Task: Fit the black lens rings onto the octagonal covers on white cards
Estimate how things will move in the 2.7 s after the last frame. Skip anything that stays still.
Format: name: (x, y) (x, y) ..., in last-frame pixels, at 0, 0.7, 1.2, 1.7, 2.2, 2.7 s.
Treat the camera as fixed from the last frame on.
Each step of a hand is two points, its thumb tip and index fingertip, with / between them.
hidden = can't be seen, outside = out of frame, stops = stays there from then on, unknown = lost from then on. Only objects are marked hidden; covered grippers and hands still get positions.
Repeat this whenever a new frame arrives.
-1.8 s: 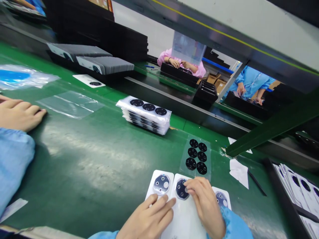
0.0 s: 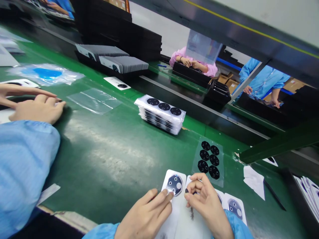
left hand: (167, 208)/(170, 207) (166, 208)/(170, 206) (166, 208)/(171, 204) (167, 207)/(171, 204) (164, 196)/(166, 200) (162, 198)/(166, 197)
right hand: (188, 191)/(189, 185) (180, 186)/(174, 193) (181, 185)/(175, 194) (181, 185)/(175, 194) (182, 178)/(177, 186) (176, 180)/(172, 187)

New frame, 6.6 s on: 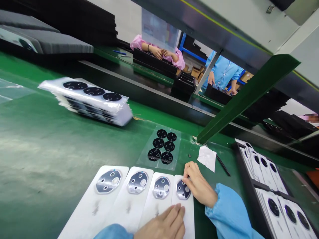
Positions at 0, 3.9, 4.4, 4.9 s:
right hand: (186, 177)/(186, 182) (143, 171)/(142, 175) (141, 180)/(139, 185) (137, 175)/(139, 182)

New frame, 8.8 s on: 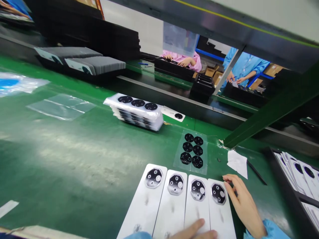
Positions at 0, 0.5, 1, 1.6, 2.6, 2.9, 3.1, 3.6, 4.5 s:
white card with octagonal cover: (221, 212) (223, 212) (226, 220) (165, 210) (165, 213) (165, 213) (165, 213) (164, 210) (168, 211)
black lens ring: (197, 162) (197, 162) (197, 162) (197, 162) (197, 162) (197, 161) (197, 161) (198, 161) (188, 183)
right hand: (227, 184)/(223, 180) (227, 180)/(223, 183) (228, 181)/(227, 190) (168, 173)/(171, 180) (196, 165)/(196, 157) (197, 167)/(197, 158) (198, 167)/(198, 158) (197, 166)/(197, 157) (193, 192)/(187, 172)

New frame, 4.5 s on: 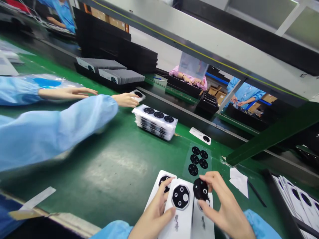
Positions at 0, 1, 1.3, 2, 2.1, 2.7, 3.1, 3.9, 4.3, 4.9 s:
white card with octagonal cover: (178, 217) (181, 221) (181, 222) (181, 223) (181, 224) (181, 225) (181, 226) (184, 226) (185, 228) (186, 230)
black lens ring: (201, 189) (185, 200) (185, 201) (185, 202) (185, 203) (186, 202) (186, 203) (188, 203) stops
left hand: (178, 204)/(175, 180) (181, 211)/(178, 182) (182, 211)/(178, 182) (178, 195)/(178, 184) (177, 194)/(178, 184) (182, 193)/(181, 189) (182, 193)/(180, 191) (184, 193)/(181, 190) (194, 208)/(183, 187) (194, 215)/(182, 184)
right hand: (204, 199)/(200, 179) (190, 210)/(183, 192) (191, 212)/(183, 193) (192, 212)/(183, 200) (193, 213)/(184, 202) (192, 209)/(182, 190) (191, 213)/(183, 192) (202, 202)/(197, 204) (202, 202)/(200, 209) (203, 203)/(201, 212)

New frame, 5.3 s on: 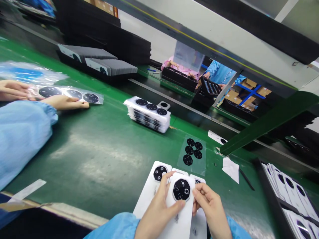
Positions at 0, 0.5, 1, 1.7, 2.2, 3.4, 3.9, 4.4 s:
white card with octagonal cover: (177, 212) (176, 211) (178, 212) (178, 215) (175, 212) (166, 127) (161, 112) (157, 100)
black lens ring: (181, 190) (180, 190) (181, 191) (183, 199) (180, 195) (177, 111) (165, 103) (157, 97)
left hand: (185, 198)/(175, 174) (184, 198)/(175, 171) (187, 197)/(181, 176) (188, 185)/(181, 187) (186, 182)/(180, 184) (161, 133)/(157, 138) unknown
right hand: (194, 188)/(192, 196) (192, 188)/(192, 197) (188, 189)/(187, 193) (191, 184)/(191, 199) (194, 181)/(189, 179) (193, 177)/(185, 174) unknown

